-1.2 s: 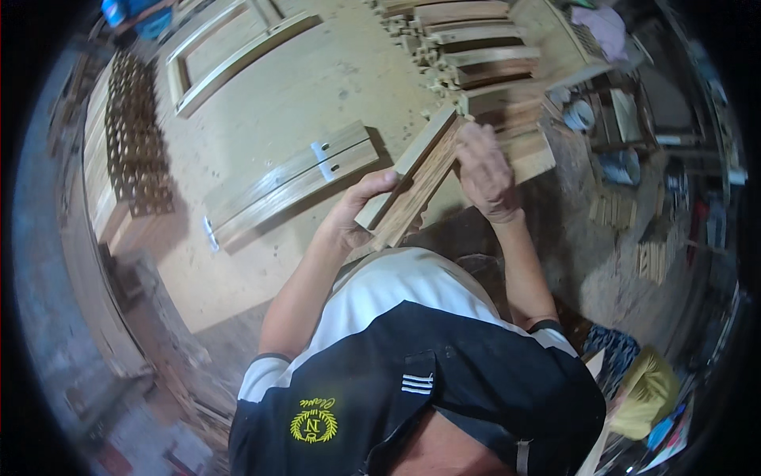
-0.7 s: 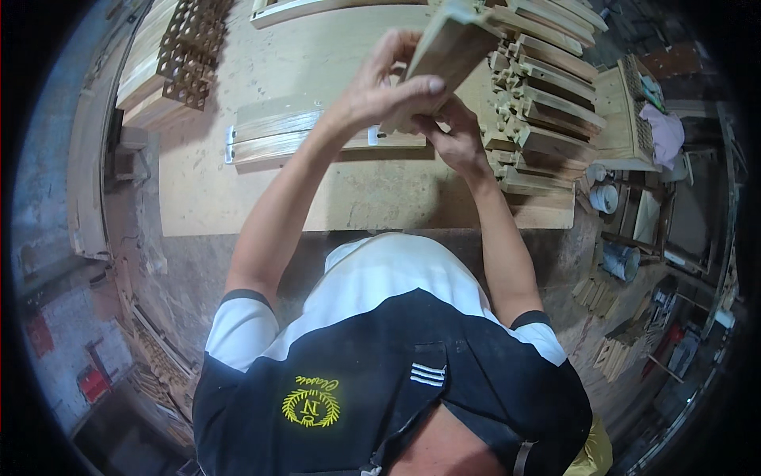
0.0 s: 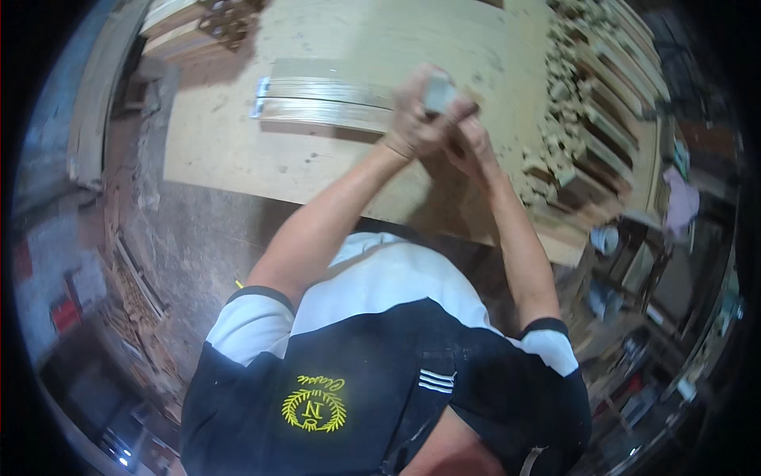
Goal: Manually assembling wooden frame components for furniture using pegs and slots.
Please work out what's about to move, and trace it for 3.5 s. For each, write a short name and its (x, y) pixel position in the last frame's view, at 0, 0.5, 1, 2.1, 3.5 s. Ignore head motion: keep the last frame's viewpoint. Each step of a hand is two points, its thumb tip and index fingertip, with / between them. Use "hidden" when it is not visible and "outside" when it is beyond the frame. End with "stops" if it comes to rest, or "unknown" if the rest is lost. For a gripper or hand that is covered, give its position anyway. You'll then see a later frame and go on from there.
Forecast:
pair of short wooden slats: (442, 102) (422, 117) stops
short thick wooden crosspiece with tenon: hidden (182, 39) (182, 39) (251, 43) (222, 89)
long slotted wooden rail: (342, 90) (342, 90) (342, 90) (342, 90) (344, 22)
left hand: (476, 107)/(450, 89) (391, 137)/(362, 64) (184, 173)/(184, 145) (247, 40)/(251, 40) (178, 42)/(221, 26)
right hand: (443, 138)/(444, 126) (433, 153)/(439, 152) (210, 41)/(219, 8) (272, 107)/(283, 85) (573, 106)/(556, 93)

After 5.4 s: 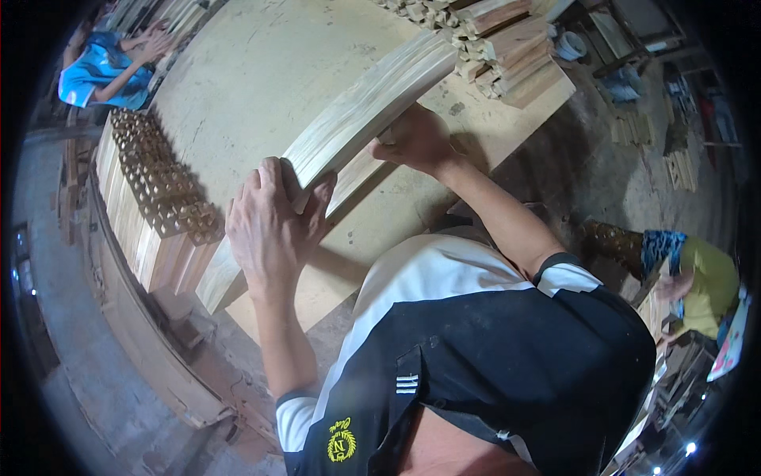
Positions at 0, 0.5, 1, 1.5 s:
pair of short wooden slats: hidden hidden (419, 153) (273, 10)
short thick wooden crosspiece with tenon: hidden hidden (282, 282) (180, 102)
long slotted wooden rail: (354, 181) (349, 174) (344, 167) (218, 25)
long slotted wooden rail: (337, 133) (347, 156) (405, 246) (259, 68)
left hand: (330, 178)/(283, 184) (384, 113)/(319, 115) (425, 256)/(373, 257) (383, 172)/(350, 162)
right hand: (375, 144)/(379, 108) (382, 162)/(380, 133) (461, 162)/(457, 137) (421, 165)/(420, 148)

